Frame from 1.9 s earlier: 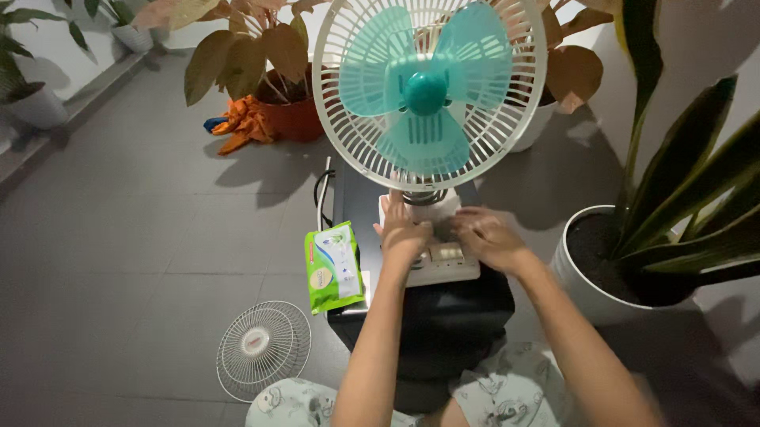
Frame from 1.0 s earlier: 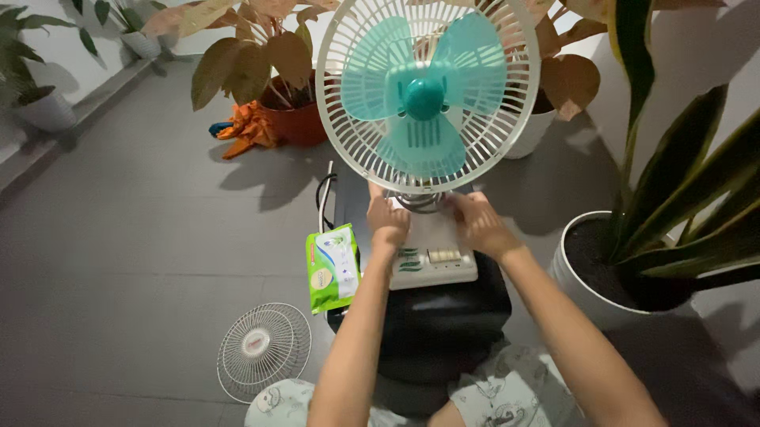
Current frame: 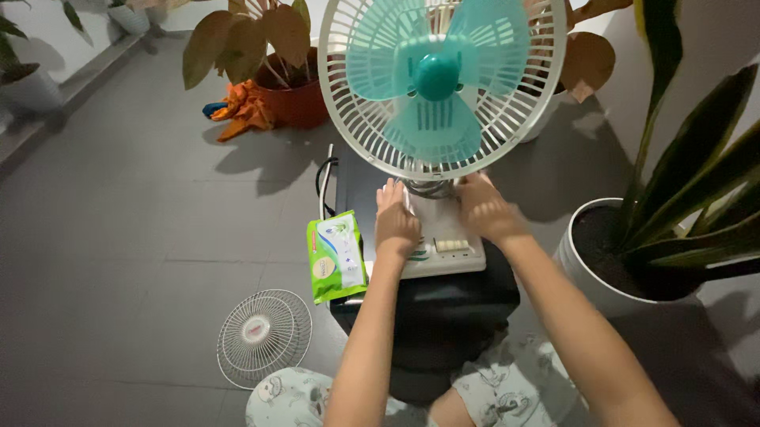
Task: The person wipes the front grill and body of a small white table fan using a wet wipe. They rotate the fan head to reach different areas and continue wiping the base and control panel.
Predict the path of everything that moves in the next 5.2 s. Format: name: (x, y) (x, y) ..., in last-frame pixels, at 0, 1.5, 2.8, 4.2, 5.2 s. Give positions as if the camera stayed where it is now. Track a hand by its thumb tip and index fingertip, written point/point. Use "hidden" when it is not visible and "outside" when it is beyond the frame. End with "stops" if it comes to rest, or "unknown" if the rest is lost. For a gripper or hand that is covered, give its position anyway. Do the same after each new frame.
white wet wipe: (456, 196) (448, 210) (447, 205) (449, 202) (430, 201)
white table fan with teal blades: (436, 119) (438, 147) (437, 151) (447, 143) (451, 140)
right hand: (461, 200)/(450, 196) (471, 217)/(457, 206) (455, 207)/(454, 198) (459, 197)/(460, 194) (442, 201)/(442, 197)

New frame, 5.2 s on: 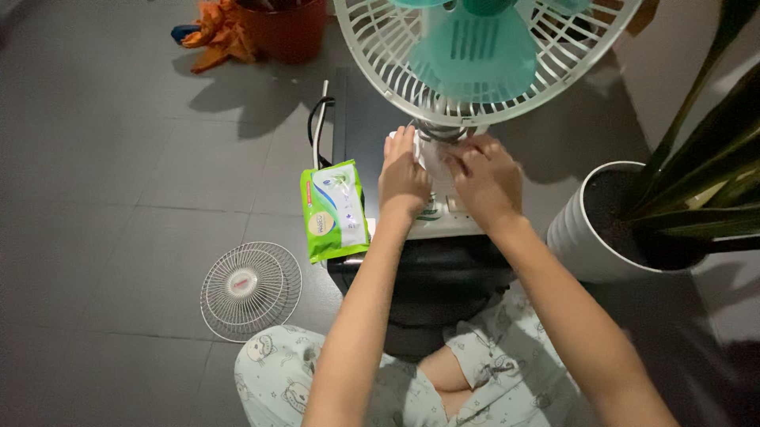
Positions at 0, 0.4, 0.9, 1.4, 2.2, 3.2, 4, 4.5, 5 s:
white wet wipe: (437, 159) (435, 162) (436, 155) (436, 157) (437, 149) (449, 155) (493, 132) (459, 143) (472, 139)
gray power cord with plug: (443, 134) (443, 134) (443, 134) (443, 134) (443, 134) (443, 134) (442, 145) (422, 134) (432, 144)
left hand: (412, 161)/(407, 128) (415, 161)/(408, 128) (415, 164)/(411, 129) (417, 166)/(412, 129) (415, 161)/(414, 128) (419, 165)/(413, 131) (416, 176)/(439, 137) (417, 173)/(432, 139) (417, 173)/(433, 141)
right hand: (451, 159)/(451, 154) (448, 176)/(449, 160) (454, 150)/(459, 147) (450, 176)/(446, 159) (459, 133)/(468, 139) (453, 171)/(473, 161) (480, 145)/(482, 134) (440, 138)/(465, 116) (483, 139)/(491, 129)

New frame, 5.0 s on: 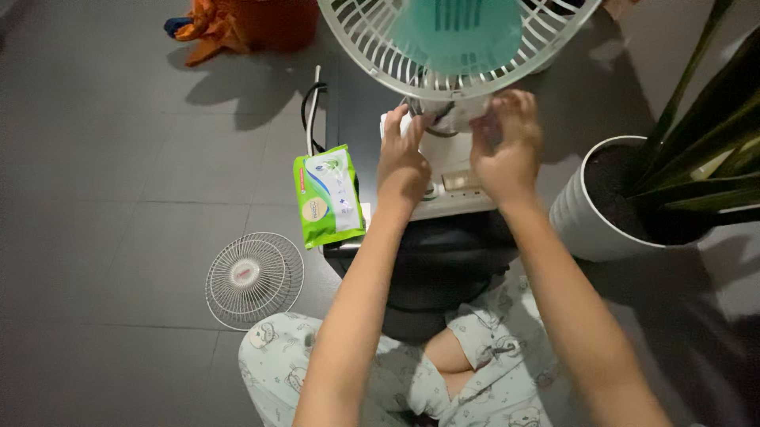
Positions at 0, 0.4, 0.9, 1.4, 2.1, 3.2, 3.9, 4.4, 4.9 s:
white wet wipe: (468, 114) (466, 120) (431, 111) (469, 112) (447, 107) (484, 133) (417, 203) (433, 142) (428, 143)
white table fan with teal blades: (451, 69) (453, 70) (453, 67) (456, 76) (457, 64) (453, 54) (454, 51) (452, 46) (447, 44)
gray power cord with plug: (427, 122) (427, 122) (431, 123) (435, 124) (422, 114) (427, 117) (416, 125) (407, 130) (393, 121)
left hand: (414, 153)/(429, 119) (415, 156)/(429, 117) (418, 157)/(426, 118) (418, 153)/(430, 118) (418, 152)/(427, 115) (412, 135)/(401, 100) (419, 199)/(416, 168) (417, 144)/(414, 136) (398, 106)/(395, 102)
right hand: (478, 114)/(487, 103) (454, 110)/(464, 87) (447, 126)/(444, 108) (483, 110)/(483, 88) (450, 117)/(461, 77) (490, 152)/(490, 126) (451, 208)/(443, 186) (439, 121)/(451, 104) (449, 132)/(448, 96)

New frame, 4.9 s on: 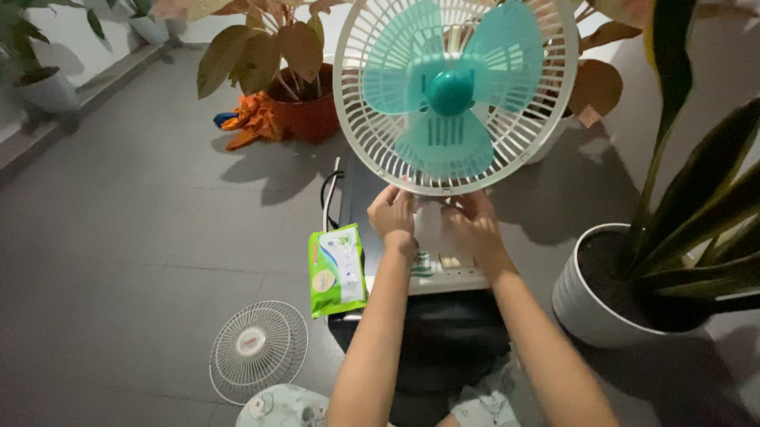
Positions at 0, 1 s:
gray power cord with plug: (401, 197) (387, 228)
left hand: (407, 184)/(404, 181) (433, 240)/(440, 226)

